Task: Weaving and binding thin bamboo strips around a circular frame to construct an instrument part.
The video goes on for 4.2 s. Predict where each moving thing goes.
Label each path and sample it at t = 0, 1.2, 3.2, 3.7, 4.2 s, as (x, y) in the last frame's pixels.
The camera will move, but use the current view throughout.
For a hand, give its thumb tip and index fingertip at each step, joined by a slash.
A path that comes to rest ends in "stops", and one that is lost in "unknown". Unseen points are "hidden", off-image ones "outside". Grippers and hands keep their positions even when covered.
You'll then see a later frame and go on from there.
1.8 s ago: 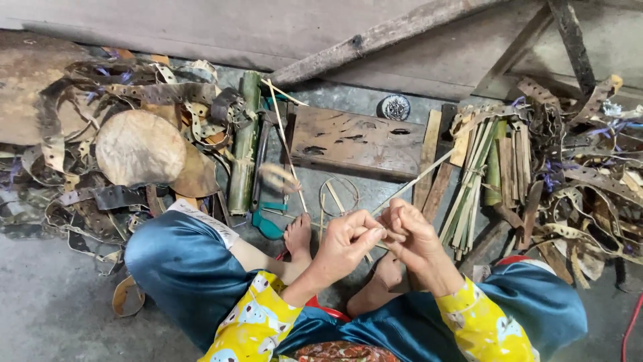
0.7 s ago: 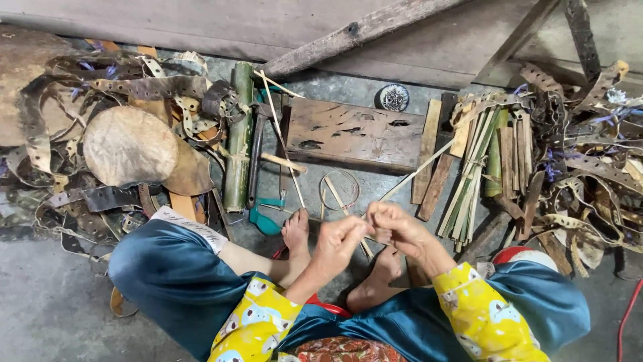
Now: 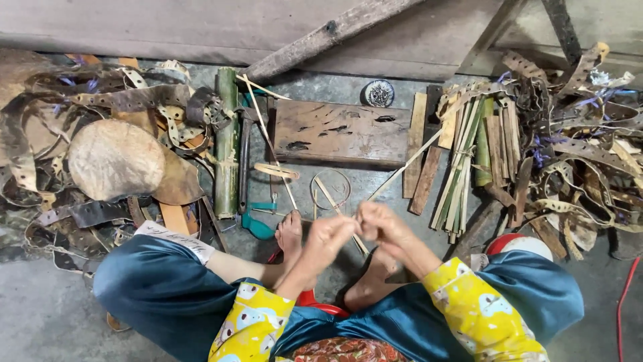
bamboo hoop strip with pink string: (276, 171) (288, 164) (291, 171) (371, 155) hidden
left hand: (350, 226)/(358, 233) (345, 214)/(349, 223) (80, 117)/(78, 113) (271, 72)/(280, 71) (394, 165)/(408, 167)

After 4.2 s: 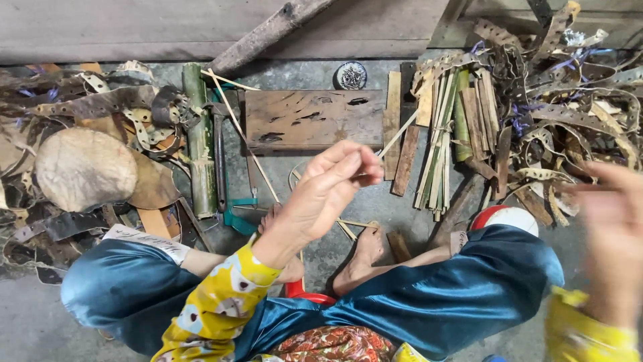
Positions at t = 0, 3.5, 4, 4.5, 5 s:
bamboo hoop strip with pink string: hidden (256, 103) (270, 139) (278, 121) (278, 128)
left hand: (358, 153)/(373, 153) (173, 31)/(193, 32) (200, 70)/(224, 67) (237, 80)/(264, 67) (222, 63)/(242, 58)

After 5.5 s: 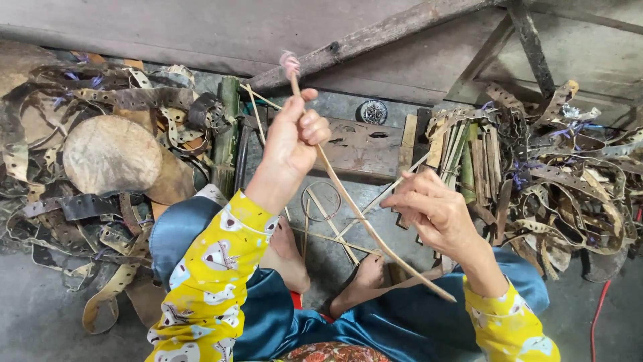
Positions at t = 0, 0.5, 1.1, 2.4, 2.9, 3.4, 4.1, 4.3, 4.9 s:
bamboo hoop strip with pink string: (342, 189) (349, 205) (339, 174) (403, 191) (459, 151) (443, 144) (416, 116) (344, 119) (292, 131)
left hand: (295, 94)/(310, 91) (308, 94)/(323, 93) (305, 83)/(323, 81) (387, 225)/(391, 193) (385, 223)/(392, 208) (375, 213)/(394, 183) (352, 196)/(367, 179) (333, 180)/(354, 181) (310, 162)/(327, 155)
right hand: (393, 202)/(383, 203) (391, 214)/(379, 211) (355, 223)/(361, 220) (403, 210)/(403, 203) (414, 226)/(409, 229) (405, 212)/(397, 207) (379, 197)/(377, 194) (383, 228)/(380, 224) (360, 246)/(367, 242)

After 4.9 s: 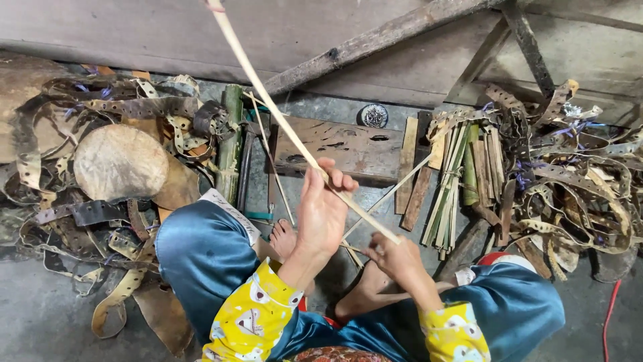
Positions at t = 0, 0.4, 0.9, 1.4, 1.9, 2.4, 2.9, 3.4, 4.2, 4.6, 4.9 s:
bamboo hoop strip with pink string: (293, 138) (305, 146) (396, 245) (411, 265) (389, 275) (381, 275) (384, 276) (383, 273) (380, 269) stops
left hand: (311, 168)/(328, 161) (320, 168)/(345, 156) (319, 180)/(325, 146) (361, 233)/(378, 200) (359, 262)/(383, 242) (352, 265)/(384, 250) (348, 263)/(380, 254) (358, 268)/(384, 252) (366, 266)/(362, 275) (364, 262)/(374, 264) (368, 262)/(379, 262)
right hand: (365, 251)/(372, 247) (418, 235)/(412, 233) (532, 246)/(527, 242) (485, 243)/(513, 233) (439, 267)/(431, 264) (432, 275)/(412, 269) (434, 277)/(410, 264) (418, 277)/(407, 262) (412, 281)/(391, 259) (409, 272)/(393, 251) (414, 269)/(394, 256)

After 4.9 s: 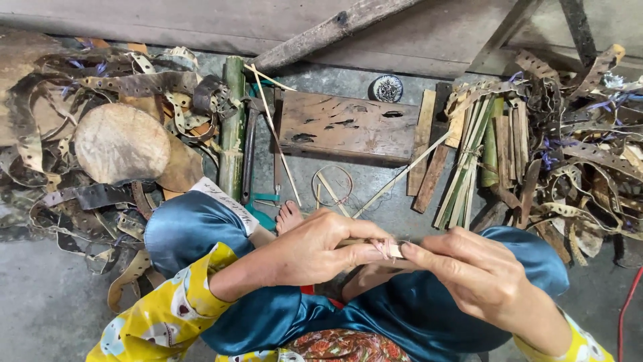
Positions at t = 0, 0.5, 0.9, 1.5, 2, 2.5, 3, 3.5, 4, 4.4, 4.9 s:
bamboo hoop strip with pink string: (392, 255) (395, 263) (395, 264) (402, 275) (400, 277) (422, 264) (426, 272) (425, 267) (431, 261) (407, 223) (377, 197)
left hand: (378, 254)/(391, 253) (376, 261)/(383, 251) (375, 267)/(389, 254) (388, 260)/(371, 288) (397, 257)/(380, 288) (390, 266)/(381, 290) (396, 270)/(388, 292) (396, 266)/(390, 289) (391, 284)/(390, 301) (369, 247)/(369, 264) (384, 258)/(384, 253)
right hand: (430, 261)/(408, 248) (441, 270)/(418, 252) (439, 275)/(415, 254) (448, 280)/(415, 259) (435, 272)/(408, 251) (448, 247)/(413, 222) (431, 260)/(433, 262) (425, 239)/(429, 238) (395, 250)/(393, 236) (449, 285)/(489, 262) (389, 204)/(389, 201)

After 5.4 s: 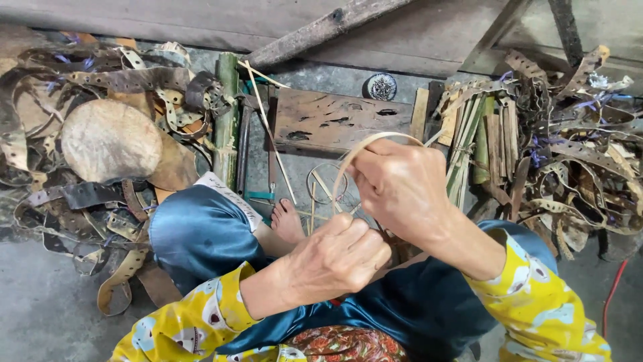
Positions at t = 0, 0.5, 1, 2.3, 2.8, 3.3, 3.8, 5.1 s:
bamboo hoop strip with pink string: (377, 176) (362, 181) (367, 196) (398, 244) (374, 219) (361, 208) (396, 223) (396, 214)
left hand: (380, 244)/(375, 251) (370, 243)/(364, 236) (361, 224)/(364, 225) (375, 265)/(377, 259) (357, 254)/(367, 246) (364, 257)/(381, 248) (361, 245)/(373, 235) (356, 239)/(356, 233)
right hand: (362, 172)/(358, 170) (375, 208)/(369, 205) (427, 262)/(424, 253) (360, 186)/(355, 169) (367, 267)/(357, 242) (372, 233)/(372, 232) (390, 256)/(392, 256) (374, 251)/(375, 248)

